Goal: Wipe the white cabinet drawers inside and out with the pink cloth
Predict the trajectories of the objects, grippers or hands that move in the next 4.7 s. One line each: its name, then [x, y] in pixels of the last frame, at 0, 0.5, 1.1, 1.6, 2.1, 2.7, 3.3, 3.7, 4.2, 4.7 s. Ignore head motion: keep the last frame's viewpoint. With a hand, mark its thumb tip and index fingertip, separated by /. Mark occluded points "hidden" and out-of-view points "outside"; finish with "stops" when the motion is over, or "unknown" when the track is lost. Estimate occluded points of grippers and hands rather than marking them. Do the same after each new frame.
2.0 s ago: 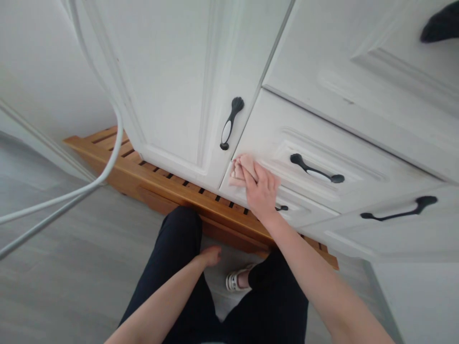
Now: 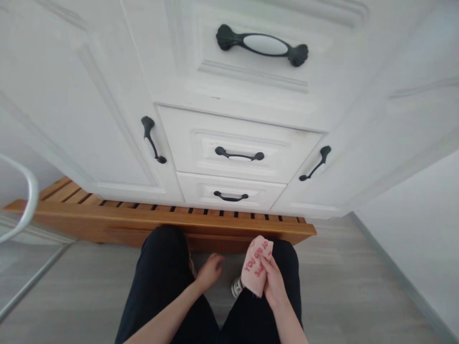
pink cloth with red lettering: [256, 265] [234, 274] [225, 293] [231, 281] [233, 274] [224, 272] [225, 272] [221, 271] [223, 258] [227, 260]
right hand: [261, 254]/[258, 248] [241, 281]/[238, 257] [236, 297]/[238, 258] [248, 270]/[238, 264] [237, 266]/[241, 253] [239, 261]/[237, 259] [237, 267]/[237, 268] [237, 264]/[242, 273] [235, 252]/[229, 256] [230, 266]/[229, 262]

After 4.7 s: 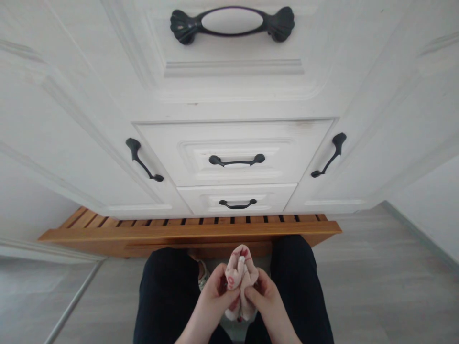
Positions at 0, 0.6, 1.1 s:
pink cloth with red lettering: [241, 279] [243, 287] [243, 268]
left hand: [244, 285]/[232, 285] [237, 281]/[230, 288] [247, 277]/[242, 279]
right hand: [245, 286]/[244, 280] [248, 272]/[255, 275] [247, 286]/[253, 265]

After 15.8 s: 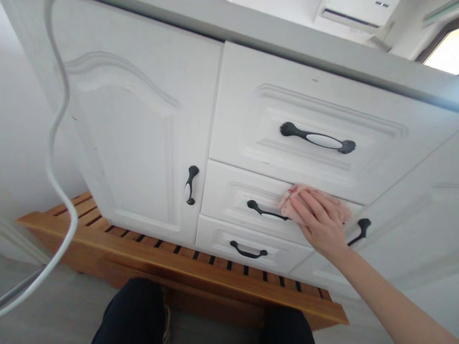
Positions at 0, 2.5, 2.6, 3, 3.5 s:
pink cloth with red lettering: [308, 204] [218, 208] [230, 218] [293, 236] [312, 235]
right hand: [297, 214]/[291, 199] [211, 219]/[195, 209] [232, 228]/[215, 220] [296, 245]/[276, 240] [305, 238]/[299, 226]

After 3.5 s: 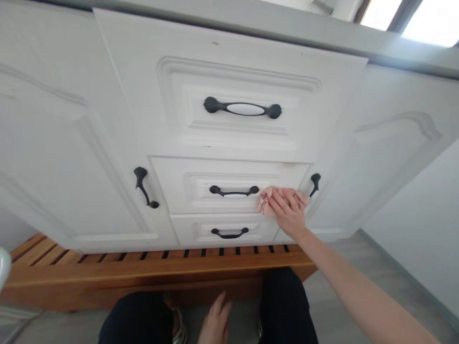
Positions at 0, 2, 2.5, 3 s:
pink cloth with red lettering: [278, 201] hidden hidden [172, 299]
white drawer with black handle: [229, 230] hidden [220, 304] [221, 312]

